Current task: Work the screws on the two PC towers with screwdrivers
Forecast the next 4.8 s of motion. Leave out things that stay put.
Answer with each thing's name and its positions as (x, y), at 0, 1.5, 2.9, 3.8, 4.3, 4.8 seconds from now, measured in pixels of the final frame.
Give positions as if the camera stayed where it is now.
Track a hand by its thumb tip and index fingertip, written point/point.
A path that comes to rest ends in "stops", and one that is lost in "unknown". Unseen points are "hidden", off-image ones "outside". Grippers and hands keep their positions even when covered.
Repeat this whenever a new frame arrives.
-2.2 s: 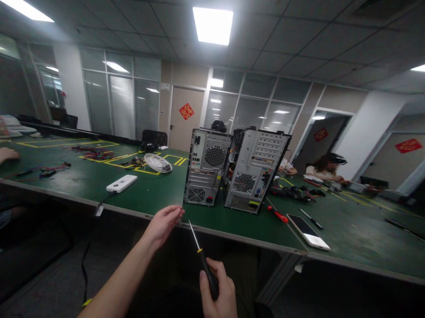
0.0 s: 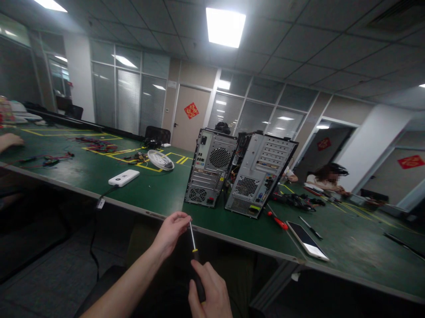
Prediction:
black and yellow screwdriver: (196, 254) (188, 222) (186, 219) stops
left hand: (192, 217)/(188, 218) (183, 198)/(182, 197) (182, 196)/(182, 196) (183, 197)/(185, 196) (186, 197)/(186, 196) unknown
right hand: (195, 280)/(192, 262) (184, 234)/(182, 224) (181, 231)/(180, 221) stops

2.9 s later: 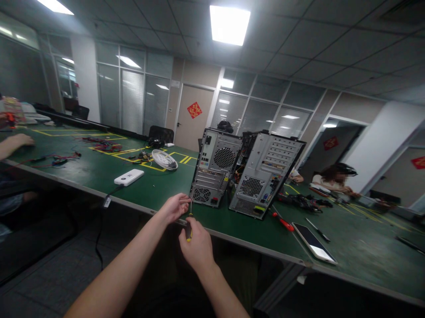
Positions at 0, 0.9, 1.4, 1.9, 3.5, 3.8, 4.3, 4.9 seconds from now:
right hand: (185, 230)/(184, 221) (184, 230)/(184, 220) (185, 229)/(184, 220) (185, 229)/(184, 219) (184, 229)/(184, 219) (185, 228)/(184, 219) (184, 227)/(184, 218) (190, 222)/(189, 216)

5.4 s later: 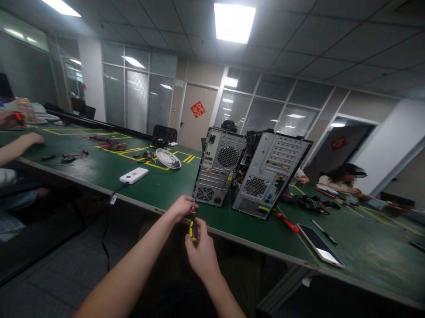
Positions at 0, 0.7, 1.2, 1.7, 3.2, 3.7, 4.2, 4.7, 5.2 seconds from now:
left hand: (200, 204)/(197, 200) (198, 203)/(197, 201) (194, 199)/(194, 202) (194, 181)/(197, 184) (194, 184)/(198, 184) stops
right hand: (189, 235)/(192, 219) (187, 234)/(188, 222) (189, 237)/(184, 226) (189, 238)/(183, 227) (191, 240)/(184, 229) (191, 238)/(185, 229) stops

